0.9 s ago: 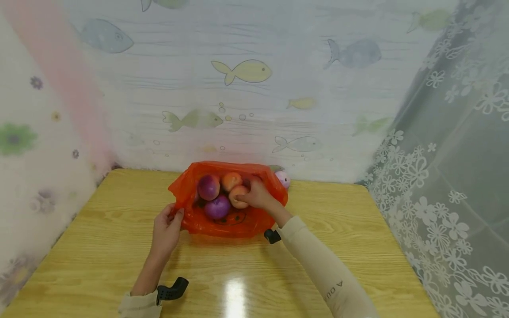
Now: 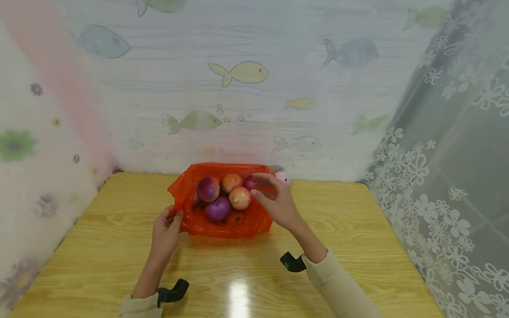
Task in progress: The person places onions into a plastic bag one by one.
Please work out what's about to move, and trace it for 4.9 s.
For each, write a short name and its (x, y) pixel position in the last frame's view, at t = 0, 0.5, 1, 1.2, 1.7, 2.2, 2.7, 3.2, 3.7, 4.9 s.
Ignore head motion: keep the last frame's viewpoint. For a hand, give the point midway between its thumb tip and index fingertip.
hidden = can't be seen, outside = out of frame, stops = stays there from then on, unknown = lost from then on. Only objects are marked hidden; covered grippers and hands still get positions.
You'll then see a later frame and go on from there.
right hand: (250, 184) (288, 185) (297, 195) (297, 196) (296, 189) (291, 186) (288, 185) (283, 181) stops

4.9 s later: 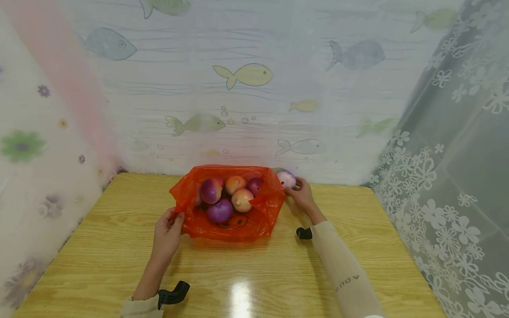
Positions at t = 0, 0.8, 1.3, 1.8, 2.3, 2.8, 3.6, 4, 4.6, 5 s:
white and purple onion: (286, 181) (293, 185) (294, 187) (296, 188) (281, 197) (248, 211) (236, 191) (233, 186) (234, 181) (234, 180)
right hand: (287, 182) (295, 186) (297, 189) (299, 190) (284, 199) (252, 211) (238, 190) (234, 184) (235, 178) (234, 175)

